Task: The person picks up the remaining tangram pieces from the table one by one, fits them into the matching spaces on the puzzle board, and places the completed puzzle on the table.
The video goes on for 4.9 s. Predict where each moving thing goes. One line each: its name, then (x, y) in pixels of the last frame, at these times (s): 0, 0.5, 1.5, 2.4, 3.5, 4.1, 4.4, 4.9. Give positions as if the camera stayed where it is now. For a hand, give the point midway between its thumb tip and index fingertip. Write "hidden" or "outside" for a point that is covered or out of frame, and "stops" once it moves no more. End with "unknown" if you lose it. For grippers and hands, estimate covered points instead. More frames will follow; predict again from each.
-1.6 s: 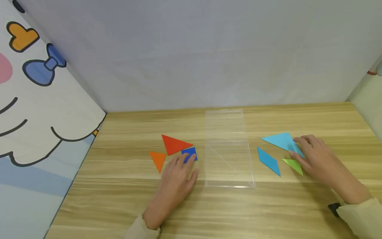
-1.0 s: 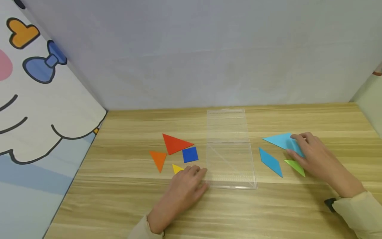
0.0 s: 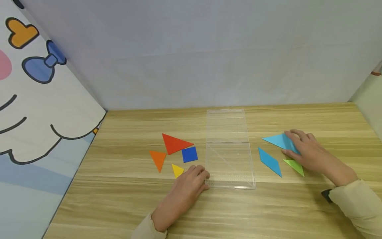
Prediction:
large light blue triangle: (284, 141) (282, 142) (284, 140) (285, 141) (289, 144) (285, 141) (279, 144) (272, 146)
right hand: (276, 140) (276, 141) (278, 140) (279, 142) (282, 145) (277, 143) (273, 144) (266, 146)

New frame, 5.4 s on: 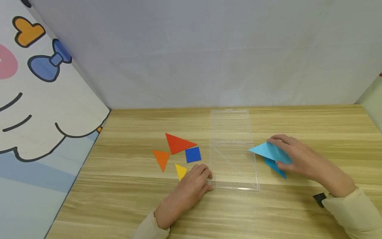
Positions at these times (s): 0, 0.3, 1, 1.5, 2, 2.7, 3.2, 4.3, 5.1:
large light blue triangle: (270, 151) (265, 154) (251, 162) (243, 167) (237, 173) (230, 178) (229, 179) stops
right hand: (264, 150) (260, 153) (248, 159) (240, 164) (234, 169) (227, 173) (226, 173) (225, 175) (227, 176)

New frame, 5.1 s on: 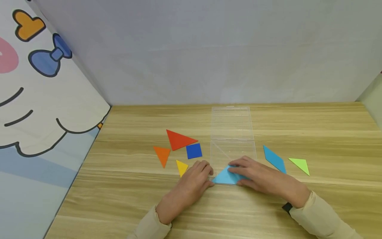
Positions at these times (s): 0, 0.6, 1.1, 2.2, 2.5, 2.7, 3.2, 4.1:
left hand: (210, 175) (210, 175) (210, 175) (210, 175) (210, 176) (209, 174) (206, 166) (198, 153)
right hand: (228, 172) (230, 171) (230, 171) (244, 168) stops

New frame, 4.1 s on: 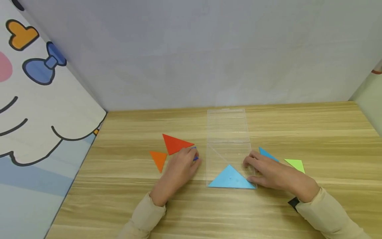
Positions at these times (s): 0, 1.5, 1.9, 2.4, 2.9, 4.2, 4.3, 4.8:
left hand: (195, 157) (184, 141) (180, 140) (179, 141) (179, 143) stops

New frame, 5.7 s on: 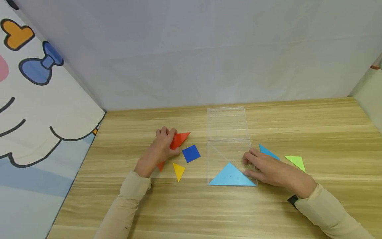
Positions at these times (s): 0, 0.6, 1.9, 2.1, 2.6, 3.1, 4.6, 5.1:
large red triangle: (178, 140) (177, 139) (180, 141) (181, 142) (186, 145) (194, 150) (206, 160) (208, 161)
left hand: (176, 139) (176, 139) (178, 141) (180, 142) (185, 145) (192, 148) (206, 154) (206, 155)

